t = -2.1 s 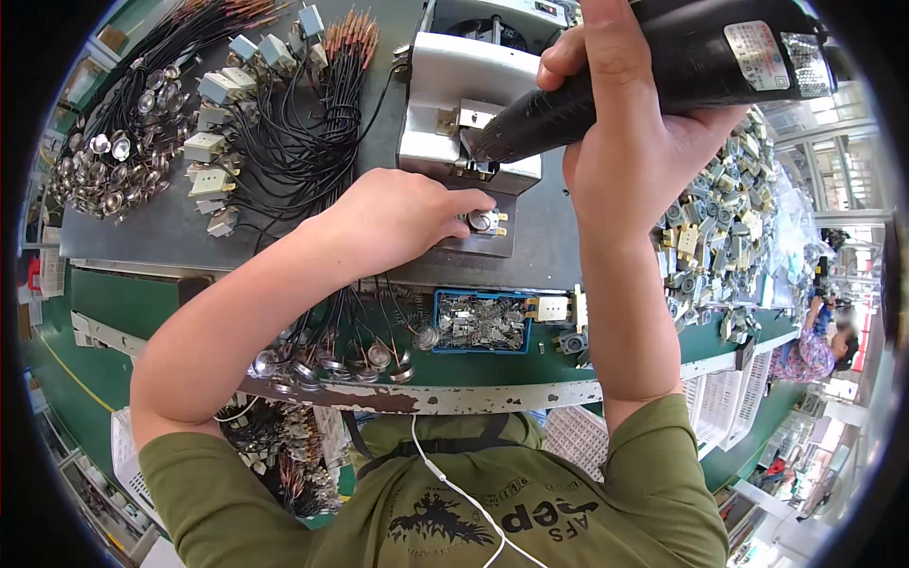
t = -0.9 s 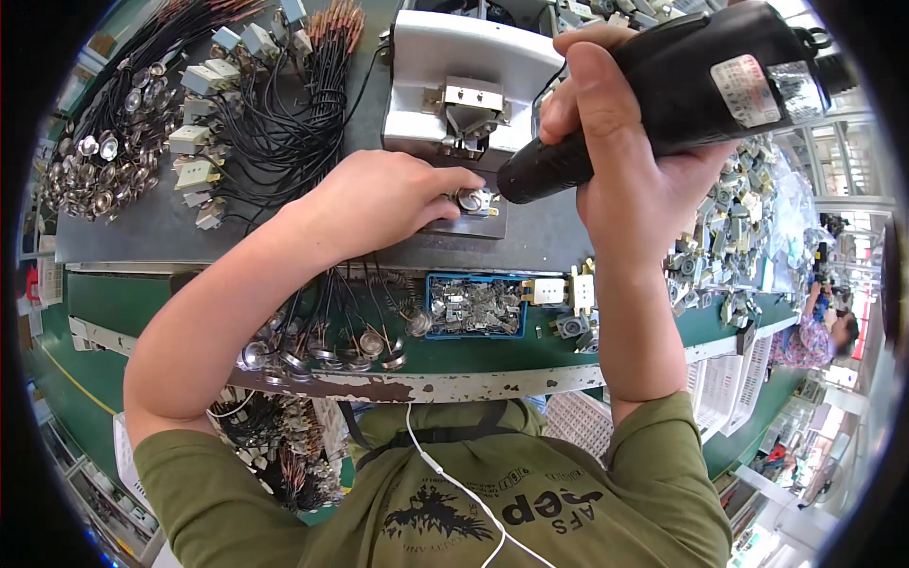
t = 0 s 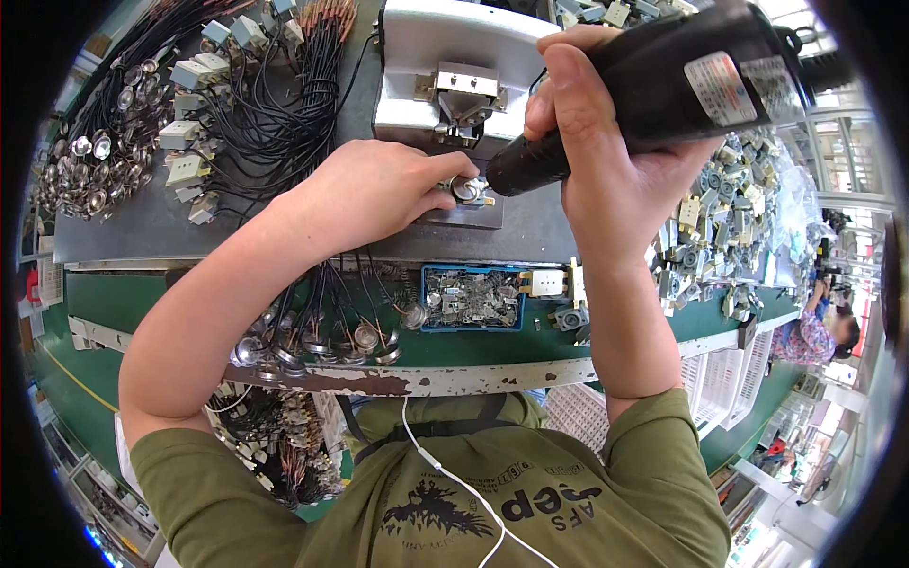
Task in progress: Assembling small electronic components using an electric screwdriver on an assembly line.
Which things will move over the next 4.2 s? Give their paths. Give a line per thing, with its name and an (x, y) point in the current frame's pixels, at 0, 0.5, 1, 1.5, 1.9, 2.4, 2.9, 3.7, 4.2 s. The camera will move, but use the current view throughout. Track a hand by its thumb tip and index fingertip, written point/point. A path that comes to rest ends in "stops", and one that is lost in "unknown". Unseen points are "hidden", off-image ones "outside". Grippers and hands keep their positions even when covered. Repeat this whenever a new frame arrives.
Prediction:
black electric screwdriver: (653, 92) (632, 98) (664, 138) (675, 56) (666, 20) (622, 27) (574, 60) (468, 36) (492, 49)
left hand: (447, 204)/(460, 173) (442, 198)/(460, 170) (437, 289)/(445, 281) (452, 310)/(459, 298) (463, 312)/(470, 297) (434, 200)/(433, 190) (429, 205)/(425, 198) (439, 195)/(430, 167) (442, 196)/(429, 169)
right hand: (552, 53)/outside (495, 74)/(529, 49) (621, 48)/(636, 36) outside outside outside (485, 38)/outside (379, 48)/outside (381, 100)/outside

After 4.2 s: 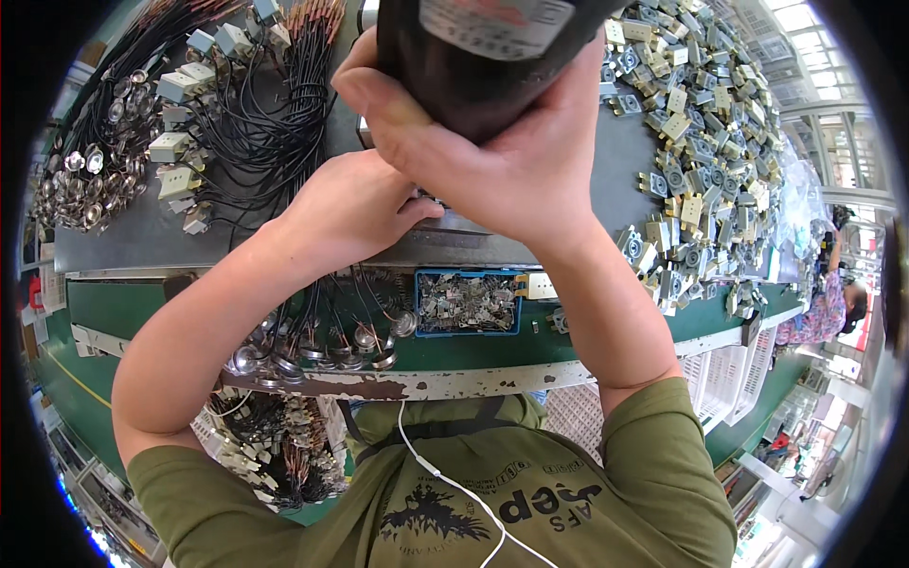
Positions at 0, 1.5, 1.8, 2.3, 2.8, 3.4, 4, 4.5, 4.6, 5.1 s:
black electric screwdriver: (476, 50) (617, 36) stops
thermostat with metal cap and black lead: hidden (189, 35) (211, 25) stops
grey thermostat housing with brass tabs: hidden hidden hidden hidden hidden hidden hidden (671, 180) (676, 176) (525, 218)
left hand: (436, 200)/(423, 172) (182, 44)/(188, 15) (281, 99)/(288, 69) (351, 191)/(346, 176) (373, 198)/(371, 177) (371, 183)/(375, 166) (374, 181)/(376, 161) (355, 188)/(371, 165) (355, 189)/(371, 165) (339, 156)/(350, 133)
right hand: (356, 114)/outside (422, 264)/(386, 166) (490, 277)/(464, 224) (507, 277)/(488, 229) (405, 200)/(396, 177) (409, 182)/(416, 175) (402, 197)/(415, 178) (667, 177)/(679, 163) (666, 176)/(678, 152) (505, 227)/(495, 209)

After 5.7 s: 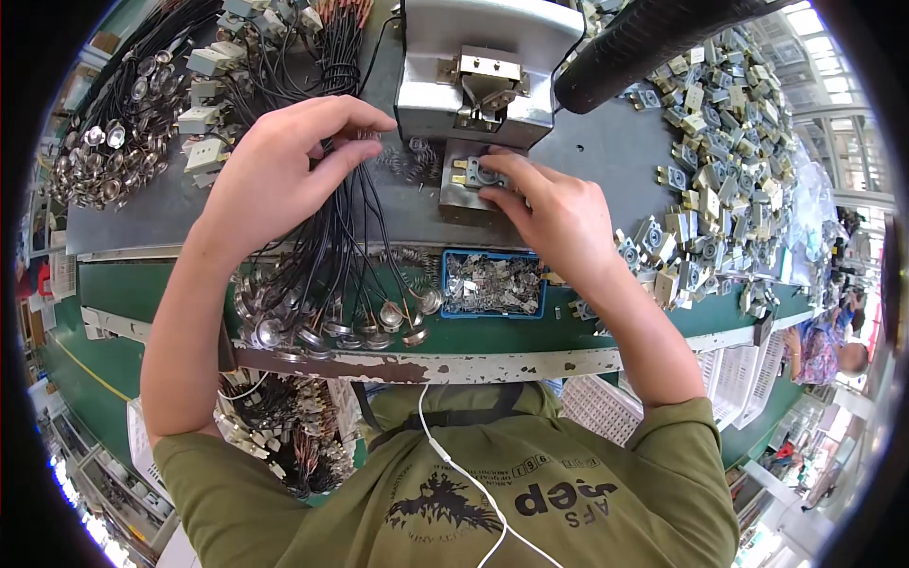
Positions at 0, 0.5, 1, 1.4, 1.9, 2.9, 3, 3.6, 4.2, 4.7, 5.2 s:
black capillary lead with round metal cap: hidden (385, 336) (399, 314) (433, 313) (490, 291) (524, 297) (524, 296) (557, 218) (559, 230) (526, 208) (557, 193)
left hand: (368, 147)/(380, 123) (327, 139)/(350, 119) (329, 227)/(329, 222) (332, 242)/(332, 236) (338, 237)/(343, 220) (479, 180)/(478, 165) (479, 180)/(478, 166) (448, 221)/(450, 208) (465, 235)/(464, 220) (456, 209)/(461, 188) (469, 208)/(469, 198)
right hand: (492, 196)/(488, 159) (387, 318)/(397, 299) (376, 269)/(375, 254) (382, 220)/(389, 226) (456, 249)/(429, 220) (479, 304)/(469, 247) (479, 305)/(469, 246) (531, 239)/(535, 208) (531, 247)/(533, 211) (544, 199)/(499, 172) (576, 193)/(541, 172)

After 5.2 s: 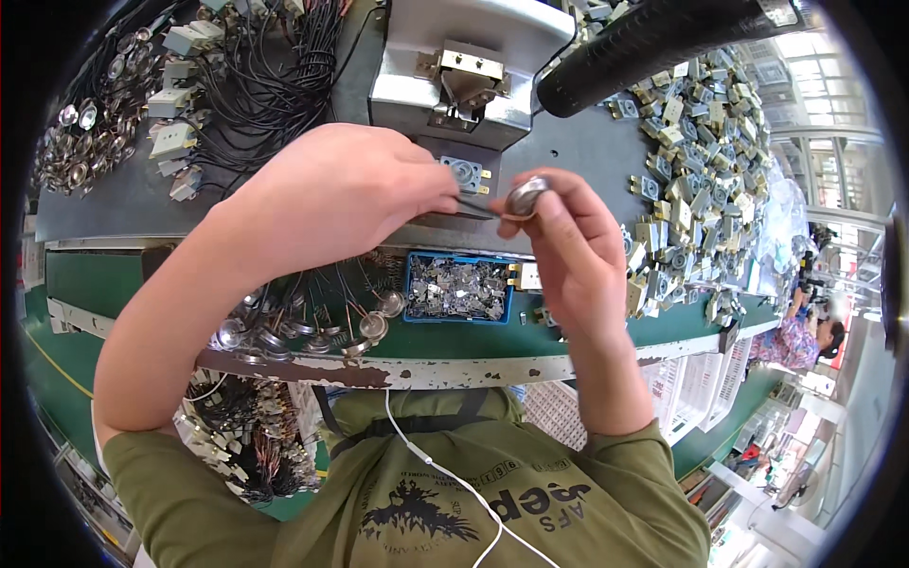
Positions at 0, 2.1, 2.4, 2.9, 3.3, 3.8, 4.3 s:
black electric screwdriver: (660, 40) (713, 77) (686, 49) (670, 25) (662, 17) (704, 91) (663, 92)
black capillary lead with round metal cap: (527, 197) (454, 176) stops
left hand: (434, 210)/(434, 200) (432, 186)/(447, 157) (434, 193)/(454, 161) (436, 193)/(453, 162) (439, 194)/(460, 163) (440, 191)/(455, 161) (439, 190)/(450, 160)

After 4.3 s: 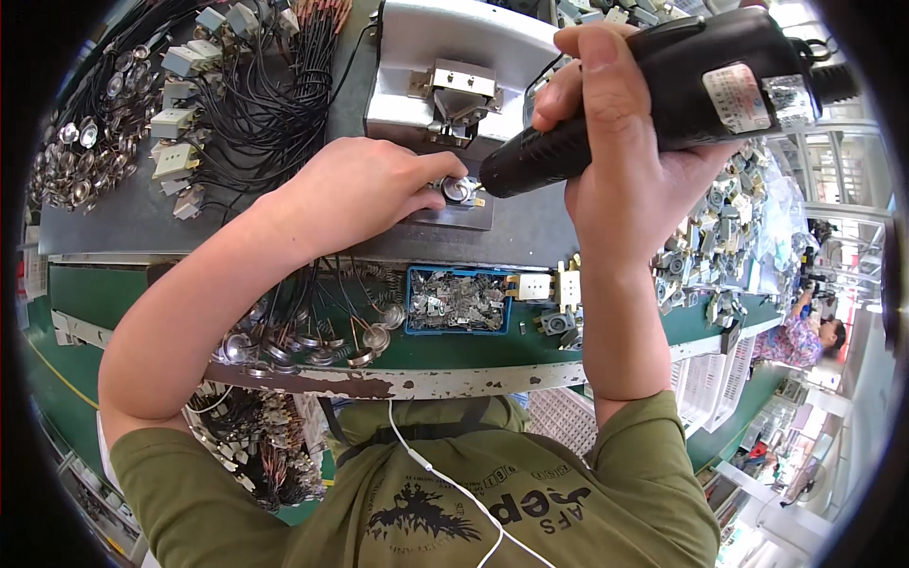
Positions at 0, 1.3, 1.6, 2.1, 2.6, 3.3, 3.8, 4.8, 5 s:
black electric screwdriver: (653, 102) (650, 144) (703, 167) (688, 55) (681, 26) outside outside (623, 78) (595, 67)
left hand: (437, 203)/(448, 174) (425, 281)/(434, 274) (420, 310)/(421, 307) (425, 311)/(434, 305) (444, 312)/(454, 306) (445, 310)/(461, 295) (446, 308)/(460, 293) (420, 206)/(417, 195) (420, 208)/(417, 198)
right hand: (581, 38)/(576, 41) (628, 76)/(626, 50) (793, 52)/(741, 38) (726, 28)/(701, 1) outside/(729, 7) outside outside (546, 24)/outside (509, 23)/outside

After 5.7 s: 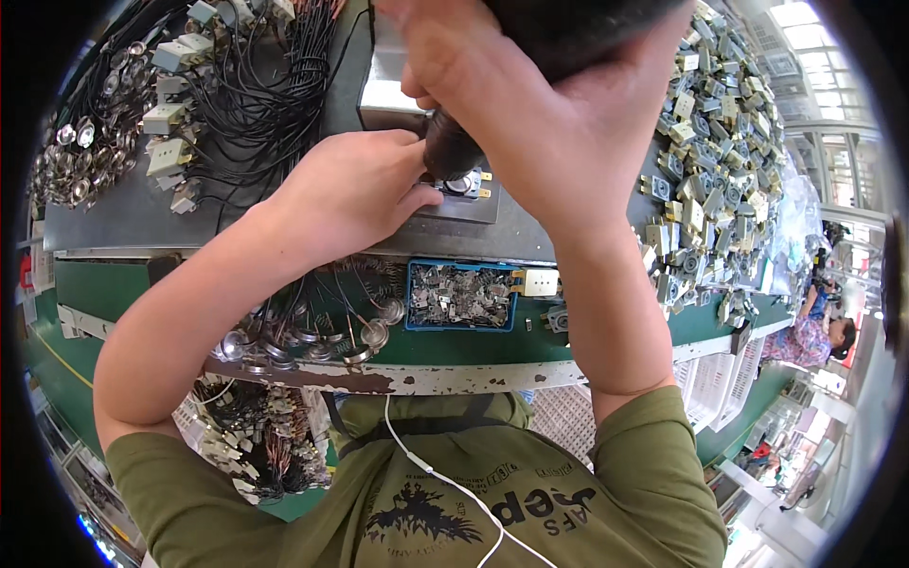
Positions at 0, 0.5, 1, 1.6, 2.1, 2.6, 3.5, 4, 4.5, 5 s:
black electric screwdriver: (547, 35) (550, 51) (695, 77) (620, 47) stops
grey thermostat housing with brass tabs: (462, 185) (462, 185) (454, 210) (173, 62) (165, 61) stops
black capillary lead with round metal cap: (460, 183) (460, 183) (444, 202) hidden hidden hidden hidden hidden hidden hidden
grey thermostat housing with brass tabs: hidden hidden hidden hidden hidden hidden (717, 190) (567, 195) (478, 195) (455, 177)
heap of grey thermostat housings: (710, 128) (710, 128) (710, 128) (710, 128) (680, 171) (656, 171) stops
left hand: (428, 193)/(408, 167) (436, 189)/(423, 160) (411, 231)/(461, 207) (149, 77)/(155, 53) (156, 77)/(158, 44) (152, 90)/(149, 55) (323, 174)/(324, 155) (346, 173)/(346, 159) (254, 114)/(264, 89) (245, 125)/(264, 87)
right hand: (350, 21)/outside (369, 64)/outside (650, 11)/outside (646, 214)/(733, 185) (663, 161)/(683, 161) (743, 220)/(761, 226) (702, 192)/(723, 174) (560, 217)/(576, 163) (498, 231)/(477, 183) (470, 200)/(468, 174)

